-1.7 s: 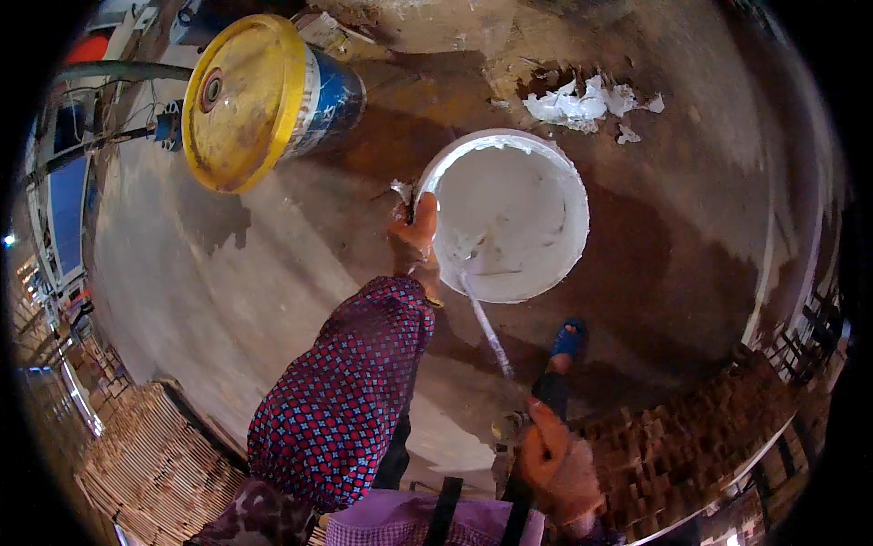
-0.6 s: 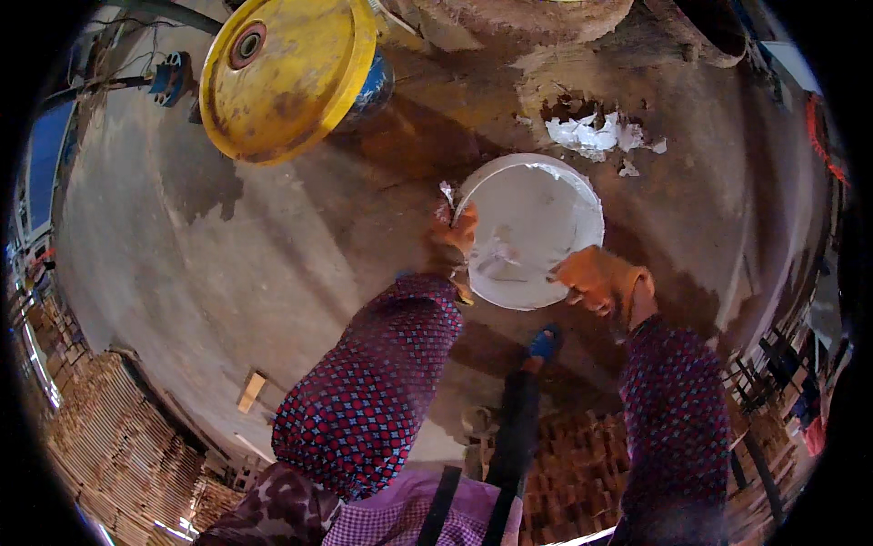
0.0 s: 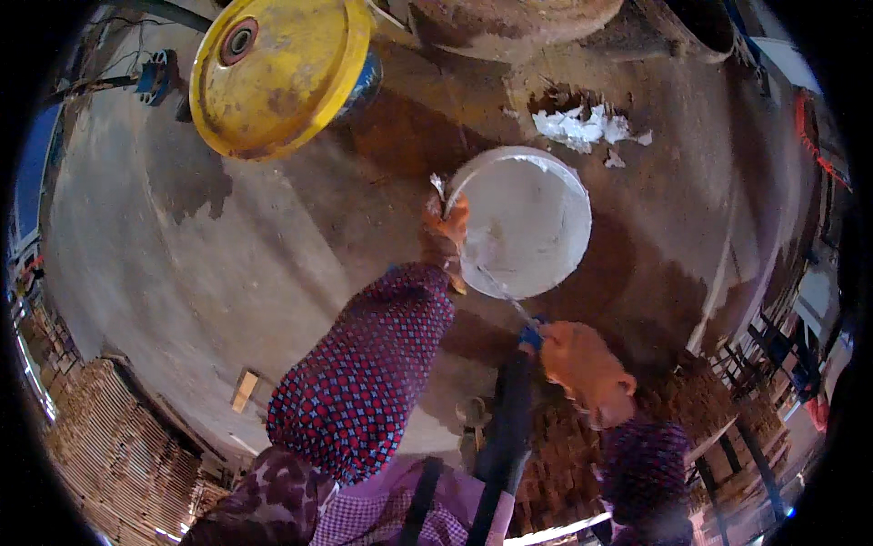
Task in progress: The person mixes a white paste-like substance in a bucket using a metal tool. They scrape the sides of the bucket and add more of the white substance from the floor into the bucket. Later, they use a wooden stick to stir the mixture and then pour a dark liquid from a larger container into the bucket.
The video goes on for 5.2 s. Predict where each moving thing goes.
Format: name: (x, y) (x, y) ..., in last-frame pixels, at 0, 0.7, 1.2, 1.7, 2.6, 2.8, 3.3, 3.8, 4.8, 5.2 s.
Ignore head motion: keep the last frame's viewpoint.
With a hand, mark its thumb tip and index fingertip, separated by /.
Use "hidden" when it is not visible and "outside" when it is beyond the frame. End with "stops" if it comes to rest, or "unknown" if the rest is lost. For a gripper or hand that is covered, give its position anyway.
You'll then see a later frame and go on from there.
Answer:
white plastic bucket: (517, 222) (537, 224) (537, 224) (537, 224) (537, 224) (537, 224) (537, 224) (537, 224) (537, 224) (507, 206)
long metal scraper: (513, 303) (597, 312) (535, 295) (600, 306) (576, 303) (578, 303) (566, 308) (618, 276) (522, 268) (500, 249)
clump of dried white paste: hidden hidden hidden hidden (517, 209) (514, 227) (517, 257) (518, 250) (483, 257) (463, 246)
left hand: (456, 194)/(463, 192) (470, 207)/(442, 183) (489, 250)/(475, 246) (517, 232)/(513, 228) (512, 227)/(494, 219) (511, 241)/(495, 233) (513, 268)/(510, 261) (525, 260)/(505, 255) (474, 277)/(458, 273) (472, 266)/(453, 260)
right hand: (543, 352)/(544, 352) (642, 334)/(639, 334) (560, 342)/(559, 332) (636, 343)/(639, 349) (608, 349)/(604, 342) (608, 340)/(603, 336) (599, 350)/(596, 343) (648, 334)/(648, 321) (548, 334)/(531, 341) (528, 312)/(502, 314)

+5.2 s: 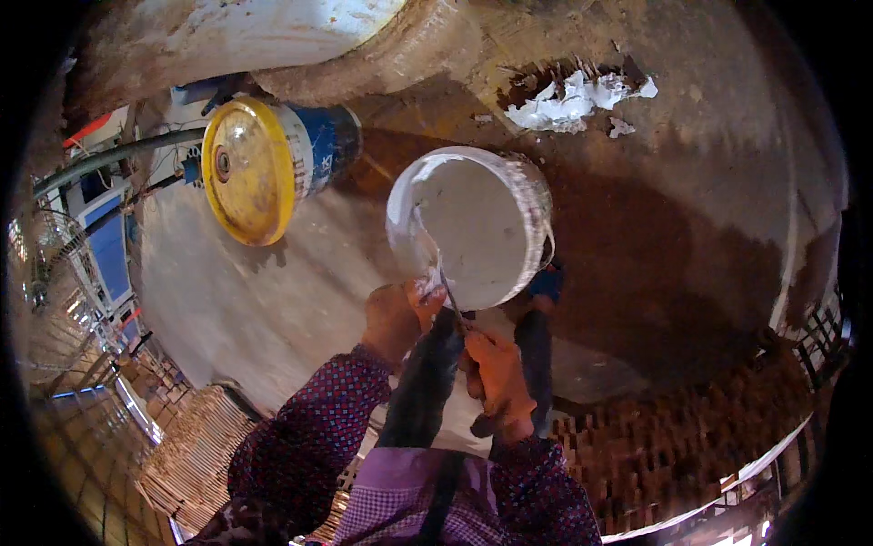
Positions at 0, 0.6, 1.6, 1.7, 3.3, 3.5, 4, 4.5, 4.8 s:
white plastic bucket: (471, 228) (512, 238) stops
long metal scraper: (445, 280) (470, 268) (494, 250) (491, 252) (613, 143) (612, 146) (617, 191) (560, 328) (563, 323)
clump of dried white paste: (431, 276) (454, 258) (463, 253) (462, 254) (556, 90) (562, 85) (557, 92) (568, 98) (568, 98)
left hand: (438, 294)/(427, 289) (454, 273)/(437, 268) (460, 278)/(447, 283) (461, 277)/(445, 282) (558, 103)/(542, 96) (561, 104)/(546, 91) (534, 114)/(528, 86) (433, 203)/(428, 203) (443, 260)/(430, 255)
right hand: (475, 336)/(459, 337) (479, 319)/(466, 314) (511, 284)/(515, 278) (512, 284)/(512, 278) (648, 230)/(644, 213) (627, 209)/(626, 197) (637, 264)/(640, 246) (601, 411)/(601, 388) (604, 373)/(608, 355)

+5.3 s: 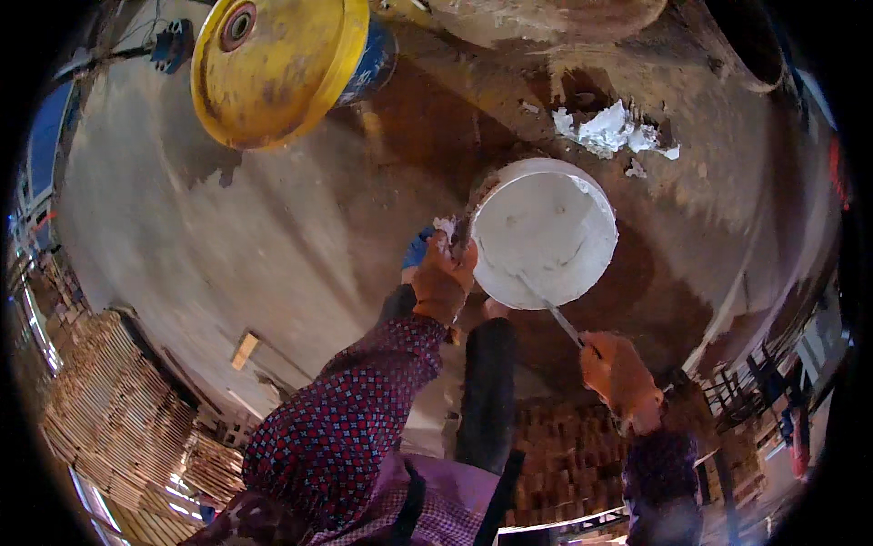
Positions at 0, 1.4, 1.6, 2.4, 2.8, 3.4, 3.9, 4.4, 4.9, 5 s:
long metal scraper: (555, 313) (559, 322) (541, 320) (537, 310) (542, 276) (527, 257) (543, 235) (536, 238) (533, 225) (528, 225)
left hand: (471, 245)/(455, 234) (476, 244)/(467, 226) (474, 253)/(470, 231) (465, 267)/(461, 242) (466, 269)/(462, 248) (467, 265)/(464, 241) (469, 257)/(468, 240) (470, 257)/(473, 233) (476, 254)/(478, 232) (477, 256)/(480, 230)
right hand: (598, 352)/(593, 349) (574, 364)/(575, 362) (564, 368)/(564, 368) (555, 348)/(554, 349) (552, 324)/(554, 324) (533, 292)/(537, 294) (537, 281)/(543, 276) (529, 285)/(533, 285) (527, 259)/(530, 252) (521, 265)/(524, 256)

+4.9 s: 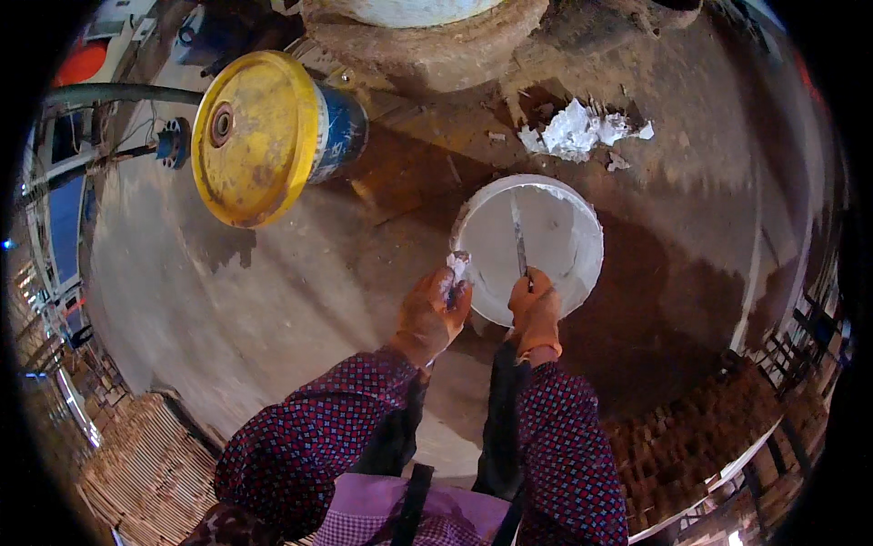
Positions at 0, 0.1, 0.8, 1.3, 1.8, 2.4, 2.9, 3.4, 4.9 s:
long metal scraper: (520, 246) (515, 247) (525, 264) (519, 249) (527, 261) (631, 260) (585, 176) (579, 181) (577, 177)
left hand: (462, 285)/(461, 264) (462, 286)/(459, 261) (496, 288)/(493, 263) (489, 284)/(489, 260) (488, 291)/(490, 265) (516, 279)/(514, 249) (567, 178)/(560, 168) (545, 140)/(539, 134) (500, 128)/(497, 122)
right hand: (522, 280)/(524, 272) (517, 287)/(520, 278) (525, 314)/(529, 303) (517, 284)/(520, 280) (518, 313)/(522, 302) (622, 373)/(621, 355) (604, 224)/(597, 233) (613, 243)/(606, 241) (606, 234)/(604, 234)

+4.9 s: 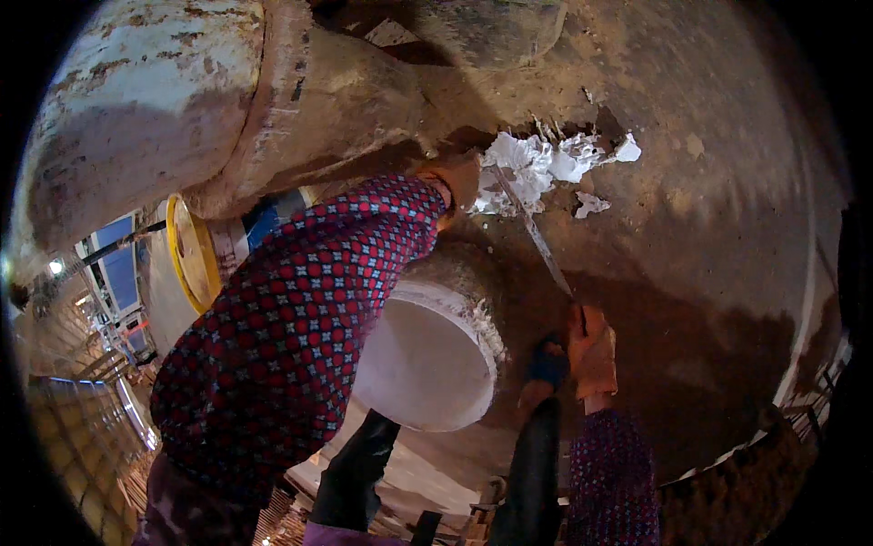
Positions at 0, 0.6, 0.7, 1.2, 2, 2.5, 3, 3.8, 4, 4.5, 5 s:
white plastic bucket: (426, 344) (426, 344) (426, 344) (426, 344) (426, 344) (426, 344) (426, 344) (426, 344) (426, 344) (426, 344) (421, 367)
long metal scraper: (536, 238) (535, 249) (539, 251) (535, 246) (547, 234) (562, 302) (568, 365) (676, 423) (675, 357) (635, 345) (600, 348)
left hand: (473, 175)/(472, 166) (484, 193)/(479, 176) (485, 193)/(480, 176) (492, 194)/(486, 175) (384, 225)/(369, 182) (337, 376)/(327, 340) (309, 385)/(303, 357) (391, 426)/(383, 389) (441, 285)/(423, 250) (444, 255)/(438, 248) (409, 374)/(402, 319)
right hand: (572, 312)/(575, 309) (568, 321)/(570, 321) (568, 322)/(570, 322) (564, 318)/(564, 318) (581, 312)/(588, 312) (573, 404)/(582, 394) (564, 483)/(583, 461) (679, 532)/(687, 509) (702, 474)/(709, 448) (694, 433)/(689, 413) (657, 453)/(657, 438)

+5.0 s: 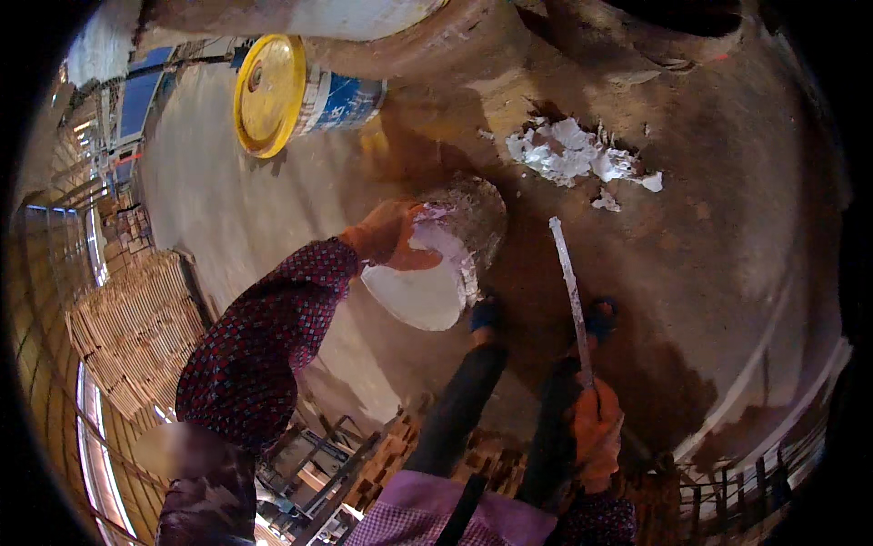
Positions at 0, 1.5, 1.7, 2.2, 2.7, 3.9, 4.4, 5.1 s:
white plastic bucket: (434, 257) (429, 272) (427, 273) (435, 272) (437, 272) (406, 251) stops
long metal scraper: (573, 298) (431, 191) (428, 196) (455, 195) (487, 185) (496, 155) (546, 90) (573, 257)
left hand: (431, 256)/(443, 212) (439, 287)/(427, 239) (438, 286)/(423, 236) (445, 289)/(437, 247) (440, 284)/(438, 246) (422, 226)/(407, 207) (359, 180)/(362, 170) (334, 347)/(359, 315)
right hand: (586, 396)/(588, 386) (461, 269)/(462, 256) (456, 282)/(460, 267) (471, 284)/(476, 271) (479, 276)/(486, 272) (489, 285)/(496, 270) (572, 168)/(568, 157) (604, 353)/(603, 335)

